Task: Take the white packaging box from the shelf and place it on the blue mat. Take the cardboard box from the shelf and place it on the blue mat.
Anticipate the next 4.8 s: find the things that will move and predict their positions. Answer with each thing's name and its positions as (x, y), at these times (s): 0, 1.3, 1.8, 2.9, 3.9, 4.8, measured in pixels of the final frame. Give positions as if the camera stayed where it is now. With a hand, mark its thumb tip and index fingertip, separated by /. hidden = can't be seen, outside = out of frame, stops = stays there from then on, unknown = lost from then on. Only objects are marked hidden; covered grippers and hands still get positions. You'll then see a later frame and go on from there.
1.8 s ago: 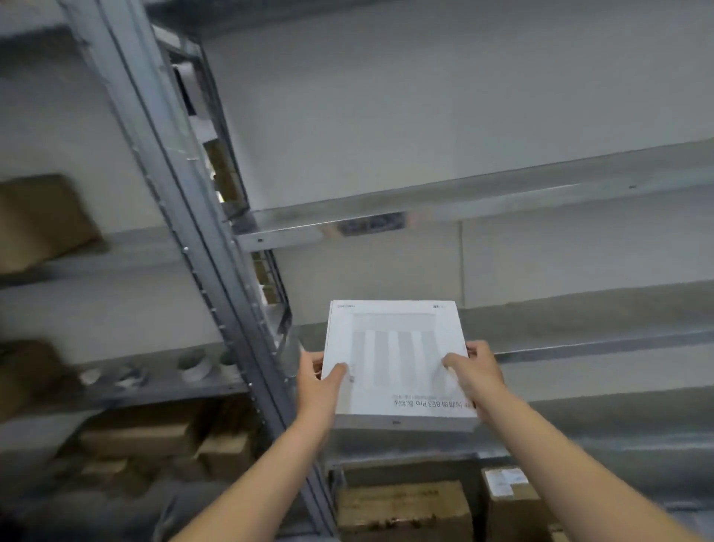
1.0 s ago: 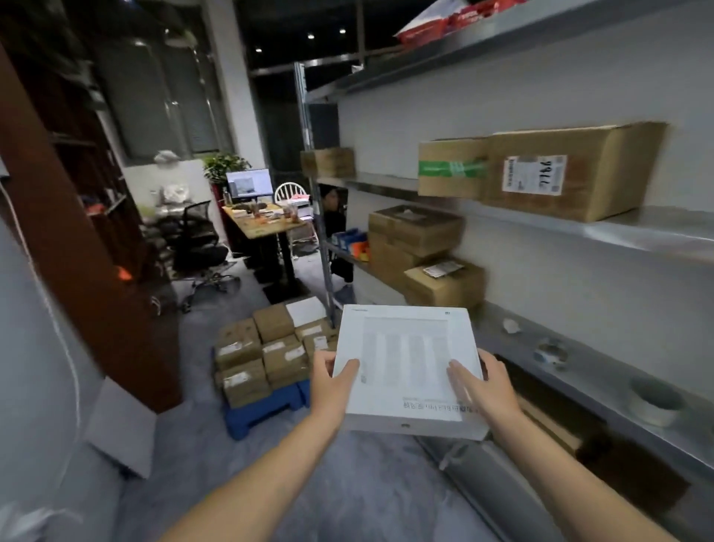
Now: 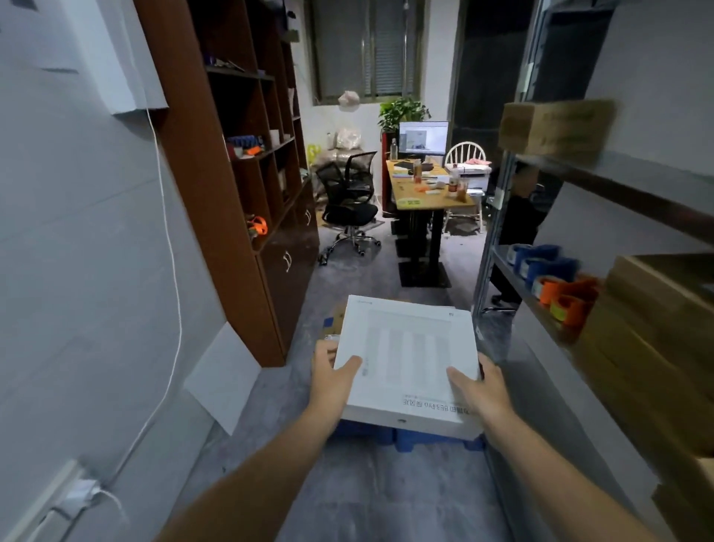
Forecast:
white packaging box: (408, 362) (355, 223) (349, 269) (348, 314) (327, 229) hidden
left hand: (356, 355)/(343, 343) (335, 232)/(327, 228) (332, 274)/(329, 269) (333, 317)/(331, 310) (373, 186)/(376, 173) (417, 163)/(445, 136)
right hand: (450, 369)/(466, 355) (380, 234)/(381, 227) (370, 276)/(371, 272) (365, 321)/(370, 313) (386, 186)/(400, 178) (421, 156)/(455, 131)

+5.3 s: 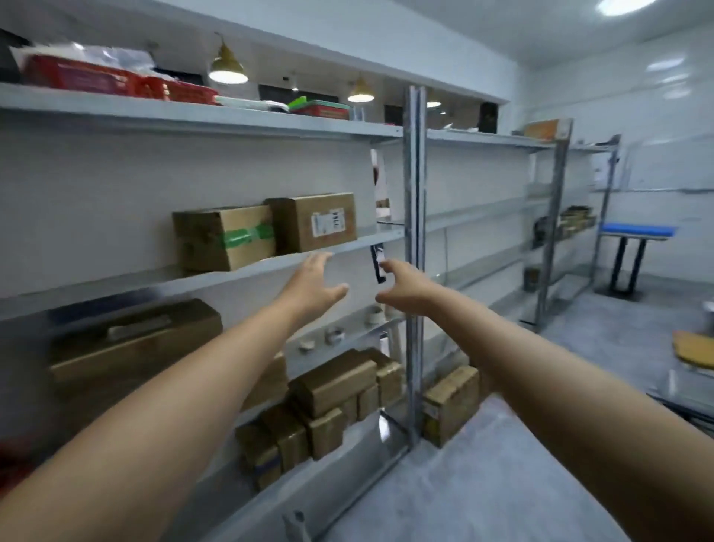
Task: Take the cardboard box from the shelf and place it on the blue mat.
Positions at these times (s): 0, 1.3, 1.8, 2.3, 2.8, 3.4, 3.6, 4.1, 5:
cardboard box with 8825 label: hidden (524, 382) (524, 382) (524, 382) (524, 382) (524, 382) (525, 382) (526, 401) (547, 310)
left hand: (351, 285)/(332, 253) (501, 255)/(496, 241) (535, 259)/(528, 248) (535, 258)/(529, 251) (536, 271)/(531, 268) (530, 326)/(523, 325) (523, 355)/(516, 354) (520, 373)/(504, 365) (540, 293)/(522, 288)
right hand: (377, 297)/(381, 262) (520, 259)/(531, 248) (546, 256)/(554, 252) (540, 259)/(548, 257) (550, 272)/(559, 270) (551, 329)/(560, 328) (542, 357)/(549, 358) (540, 380)/(557, 384) (562, 292)/(570, 295)

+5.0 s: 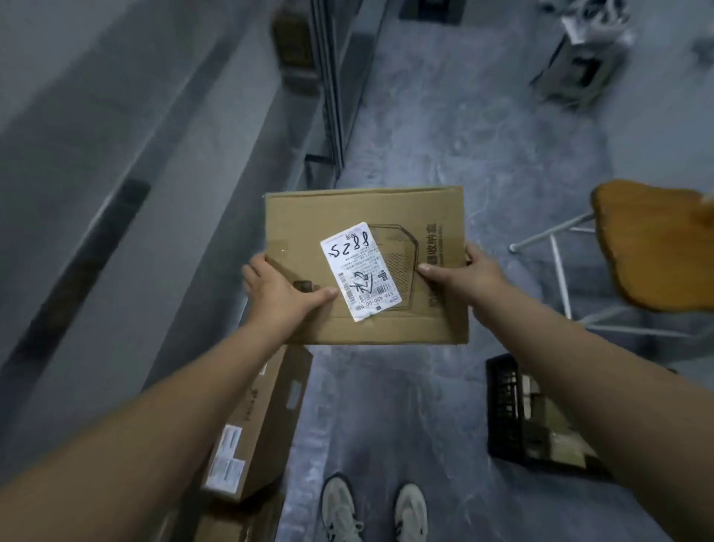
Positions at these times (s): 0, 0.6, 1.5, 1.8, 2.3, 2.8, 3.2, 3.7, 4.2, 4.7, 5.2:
cardboard box with 8825 label: (366, 266) (332, 263) hidden hidden hidden hidden hidden hidden hidden hidden hidden
left hand: (337, 287)/(267, 255) (172, 435)/outside unknown
right hand: (416, 268)/(438, 253) (507, 240)/(514, 170) unknown

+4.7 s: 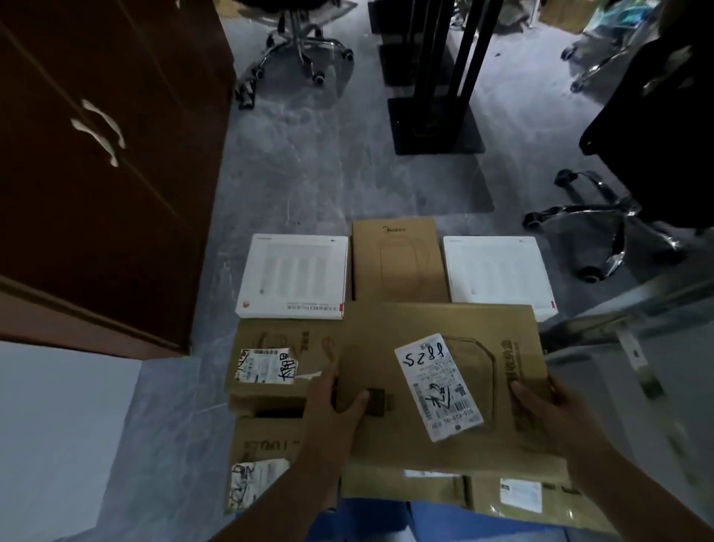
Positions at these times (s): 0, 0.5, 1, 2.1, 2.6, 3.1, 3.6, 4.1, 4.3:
cardboard box with 8825 label: (442, 386) (426, 253) (416, 250) (423, 217) stops
left hand: (366, 389)/(338, 353) (366, 253)/(343, 234) (364, 249)/(346, 235) unknown
right hand: (510, 387)/(518, 371) (483, 243)/(491, 237) (469, 237)/(486, 238) unknown

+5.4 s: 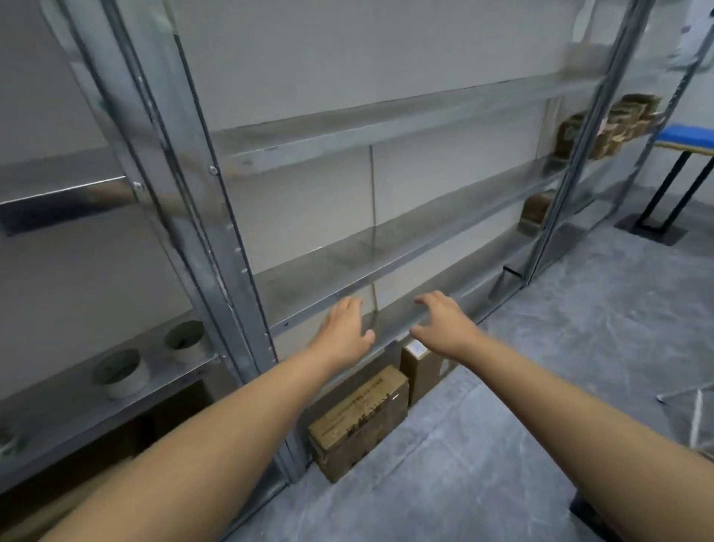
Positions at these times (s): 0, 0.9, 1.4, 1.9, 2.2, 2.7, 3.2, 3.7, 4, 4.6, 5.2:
wide flat cardboard box with printed side: (359, 422) (366, 414) (359, 419) (373, 459) (353, 492) outside hidden hidden hidden hidden hidden
left hand: (372, 330)/(360, 295) (351, 400)/(338, 397) (343, 426)/(308, 426) (317, 449)/(306, 480) (288, 514)/outside outside unknown
right hand: (408, 324)/(414, 293) (395, 372)/(399, 373) (384, 373)/(392, 373) (386, 390)/(399, 398) (366, 414)/(379, 421) (263, 521)/(275, 507) outside unknown

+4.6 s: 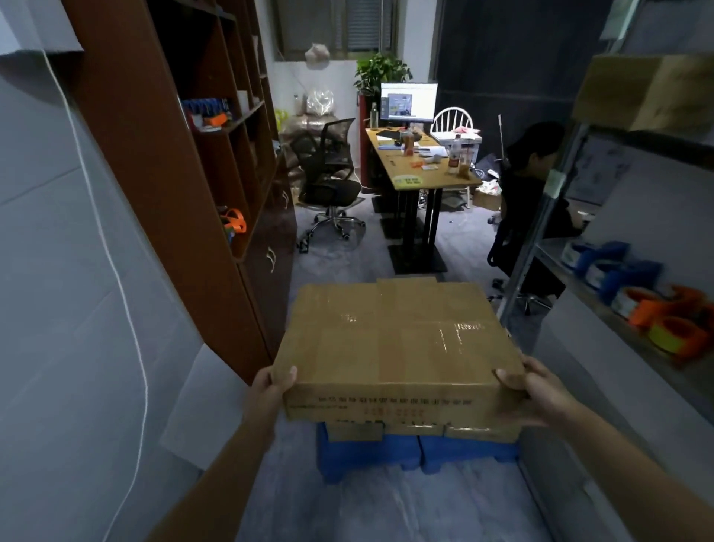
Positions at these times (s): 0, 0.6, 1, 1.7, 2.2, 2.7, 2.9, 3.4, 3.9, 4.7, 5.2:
wide flat cardboard box with printed side: (399, 350) (382, 300) (382, 326) (374, 342) (376, 344) (376, 349) (377, 349) (376, 338) (386, 279) (386, 279) hidden
left hand: (295, 369)/(290, 369) (323, 347)/(314, 352) (331, 369)/(325, 368) (329, 383)/(321, 376) (334, 376)/(328, 385) (337, 377)/(320, 382) (338, 374)/(325, 382) (347, 359)/(331, 349) (388, 287)/(379, 275) (479, 170)/(483, 144) outside
right hand: (495, 372)/(503, 362) (446, 352)/(451, 343) (438, 370)/(444, 360) (424, 383)/(433, 374) (425, 375)/(435, 371) (426, 384)/(435, 382) (424, 385)/(433, 385) (425, 370)/(428, 360) (409, 285)/(415, 274) (508, 170)/(525, 151) outside

